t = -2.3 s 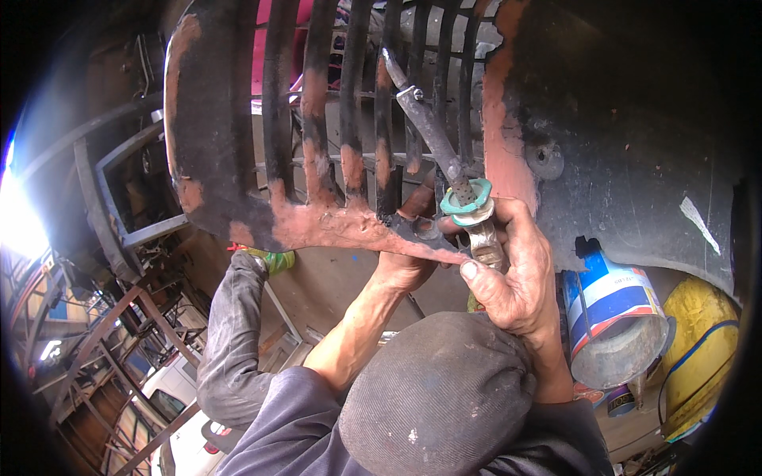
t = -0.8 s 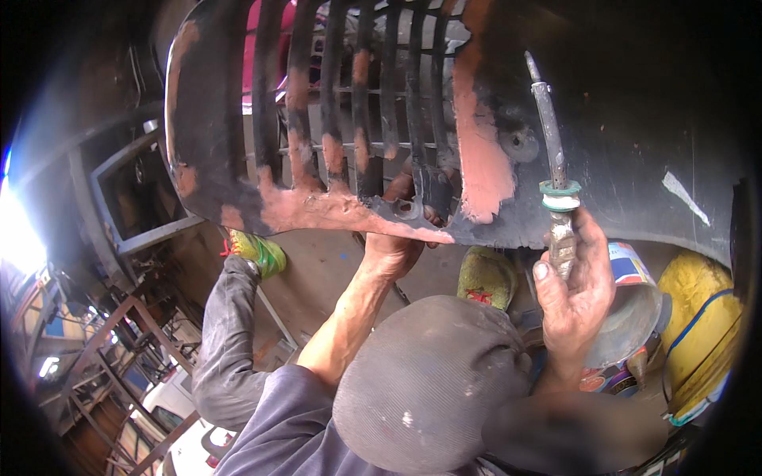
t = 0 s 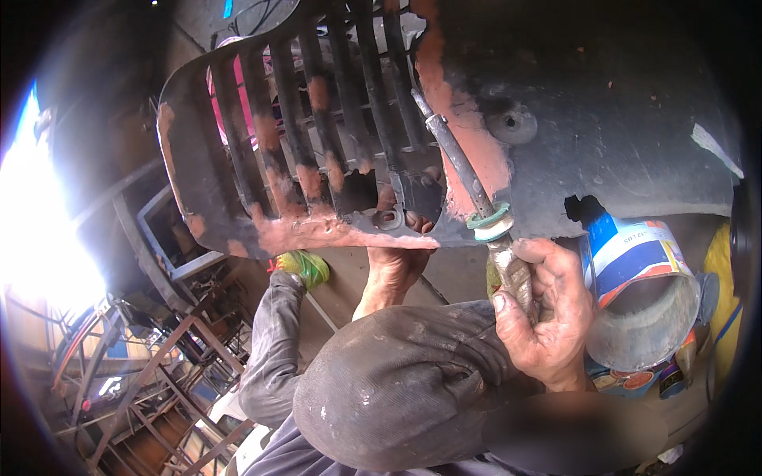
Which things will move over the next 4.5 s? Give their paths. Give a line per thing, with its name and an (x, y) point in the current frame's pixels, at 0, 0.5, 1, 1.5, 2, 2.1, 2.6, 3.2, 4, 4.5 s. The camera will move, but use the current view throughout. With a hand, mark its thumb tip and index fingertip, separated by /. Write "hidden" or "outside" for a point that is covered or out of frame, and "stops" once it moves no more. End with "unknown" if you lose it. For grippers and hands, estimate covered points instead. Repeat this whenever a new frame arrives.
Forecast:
soldering iron with green collar: (486, 212) (492, 226) (625, 221) (570, 215) (520, 224) (513, 228) (509, 234) (541, 210) (515, 222) (514, 222)
left hand: (419, 216)/(397, 177) (431, 226)/(408, 181) (433, 218)/(407, 169) (429, 212)/(412, 162) (429, 215)/(416, 164) (431, 213)/(416, 164) (439, 222)/(416, 165) (448, 226)/(421, 166) (450, 232)/(419, 162) (449, 222)/(421, 160)
right hand: (501, 299)/(521, 246) (523, 301)/(530, 250) (635, 317)/(656, 247) (617, 288)/(613, 222) (583, 273)/(559, 219) (577, 275)/(552, 222) (573, 279)/(549, 227) (577, 255)/(570, 208) (555, 250)/(548, 213) (554, 249)/(545, 212)

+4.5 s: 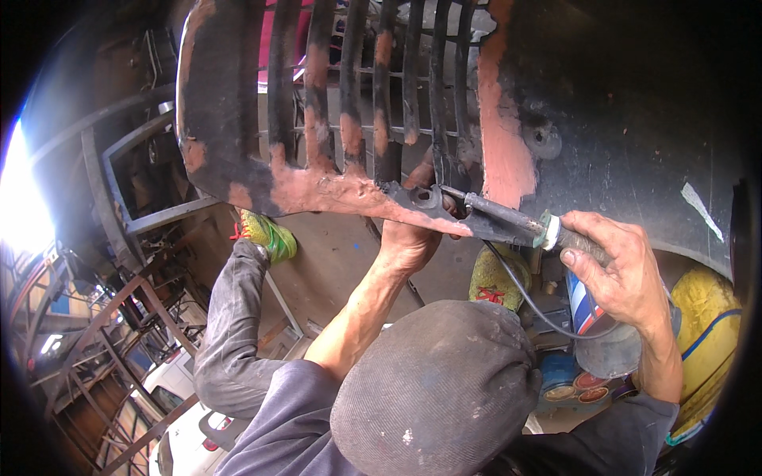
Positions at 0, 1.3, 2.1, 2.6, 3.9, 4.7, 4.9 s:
soldering iron with green collar: (537, 227) (546, 221) (540, 218) (535, 209) (575, 164) (531, 152) (530, 151)
left hand: (468, 216)/(440, 150) (464, 217)/(441, 151) (468, 223)/(445, 152) (460, 201)/(450, 153) (460, 187)/(464, 155) (450, 181)/(451, 143) (450, 181)/(449, 143)
right hand: (571, 257)/(566, 224) (577, 253)/(573, 222) (571, 247)/(567, 220) (564, 240)/(563, 210) (599, 187)/(596, 165) (558, 166)/(550, 148) (558, 168)/(549, 149)

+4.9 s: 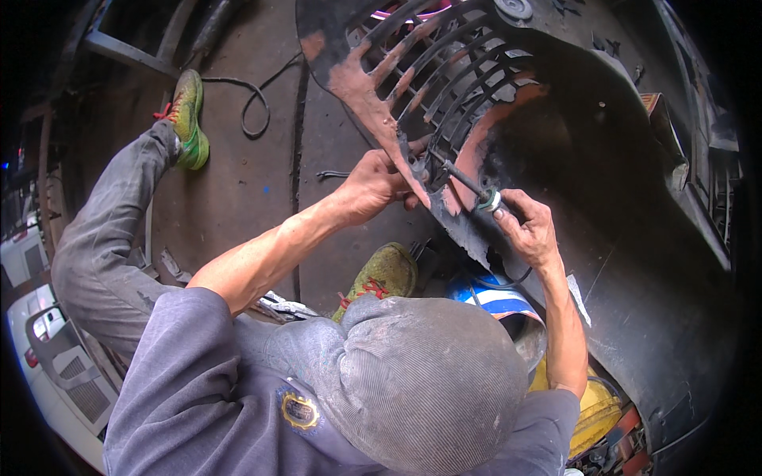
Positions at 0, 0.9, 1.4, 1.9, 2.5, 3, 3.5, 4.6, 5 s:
left hand: (426, 179)/(436, 153) (425, 177)/(436, 156) (422, 178)/(432, 166) (419, 179)/(431, 159) (415, 183)/(418, 139) (411, 184)/(415, 138) (409, 183)/(414, 139) (414, 176)/(416, 137) (413, 175)/(414, 136)

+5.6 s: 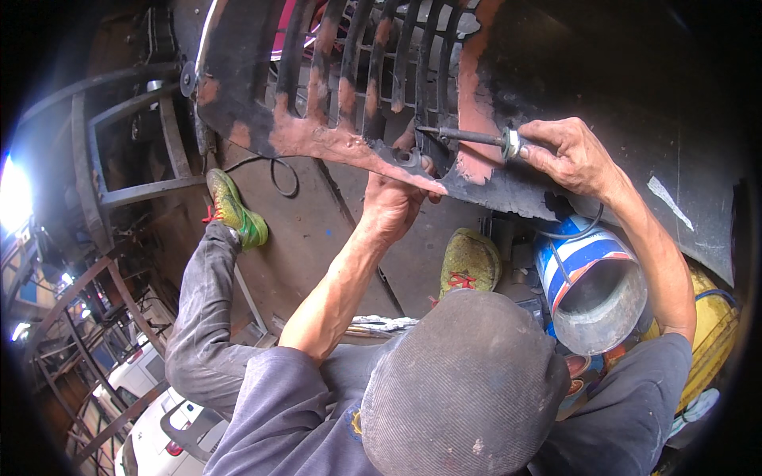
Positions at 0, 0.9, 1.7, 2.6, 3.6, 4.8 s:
soldering iron with green collar: (501, 142) (504, 143) (504, 147) (502, 143) (504, 152) (512, 126)
right hand: (525, 155)/(521, 139) (530, 156)/(522, 140) (527, 158)/(520, 143) (526, 155)/(519, 141) (529, 162)/(520, 147) (538, 142)/(528, 129)

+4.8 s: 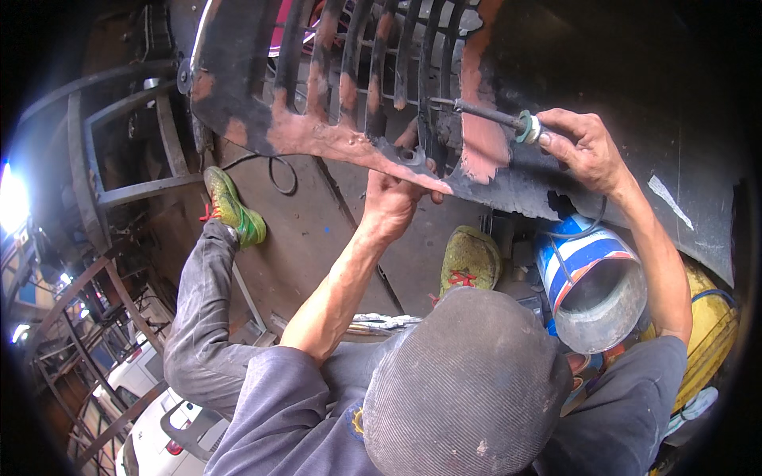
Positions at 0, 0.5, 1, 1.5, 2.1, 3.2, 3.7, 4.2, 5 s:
soldering iron with green collar: (518, 124) (615, 130) (341, 241) (329, 177) (357, 201) (404, 310) stops
small black plastic piece: hidden (406, 227) (216, 166) (158, 132) (304, 158) (469, 372) (482, 353) (467, 355) (446, 371)
metal tin snips: hidden hidden hidden hidden hidden (388, 324) (388, 324) (417, 364) (431, 360)
left hand: (435, 172)/(420, 125) (387, 227)/(417, 211) (219, 188)/(225, 176) (151, 130)/(169, 121) (274, 167)/(315, 138) (465, 380)/(483, 368) (481, 354)/(492, 344) (463, 357)/(475, 351) (436, 377)/(457, 371)
right hand: (542, 140)/(532, 128) (630, 210)/(607, 158) (430, 276)/(416, 224) (377, 197)/(369, 169) (371, 224)/(389, 215) (438, 327)/(452, 327) (361, 307)/(390, 322) (388, 355)/(403, 345) (392, 370)/(427, 367)

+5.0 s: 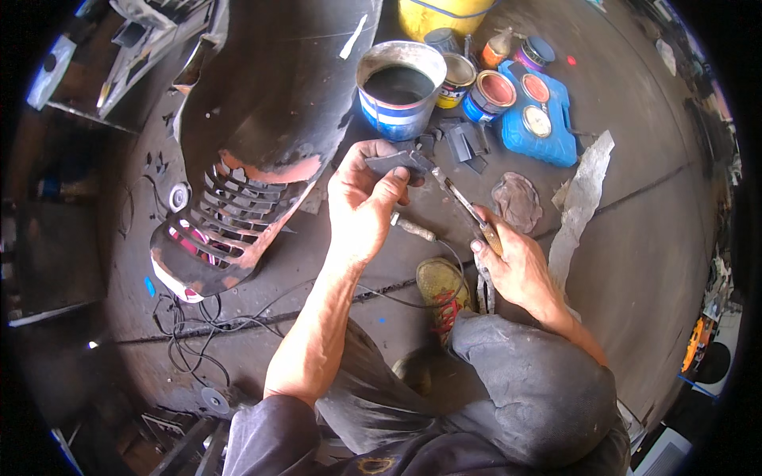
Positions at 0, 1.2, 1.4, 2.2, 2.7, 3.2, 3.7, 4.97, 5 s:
small black plastic piece: (398, 164) (422, 172) (420, 169) (405, 166) (407, 165) (418, 171) (418, 163) (427, 165) (428, 167)
metal tin snips: (469, 207) (472, 214) (478, 214) (481, 199) (481, 195) (480, 198) (482, 197) (478, 211) (477, 212)
left hand: (405, 171)/(398, 157) (424, 176)/(429, 162) (427, 175)/(429, 162) (407, 176)/(402, 164) (414, 175)/(411, 161) (426, 173)/(424, 159) (422, 168)/(419, 156) (430, 171)/(422, 156) (430, 171)/(421, 155)
right hand: (478, 242)/(478, 210) (483, 246)/(489, 218) (487, 246)/(492, 217) (499, 233)/(502, 186) (495, 231)/(502, 182) (493, 233)/(500, 196) (498, 230)/(501, 183) (485, 242)/(491, 206) (484, 244)/(489, 210)

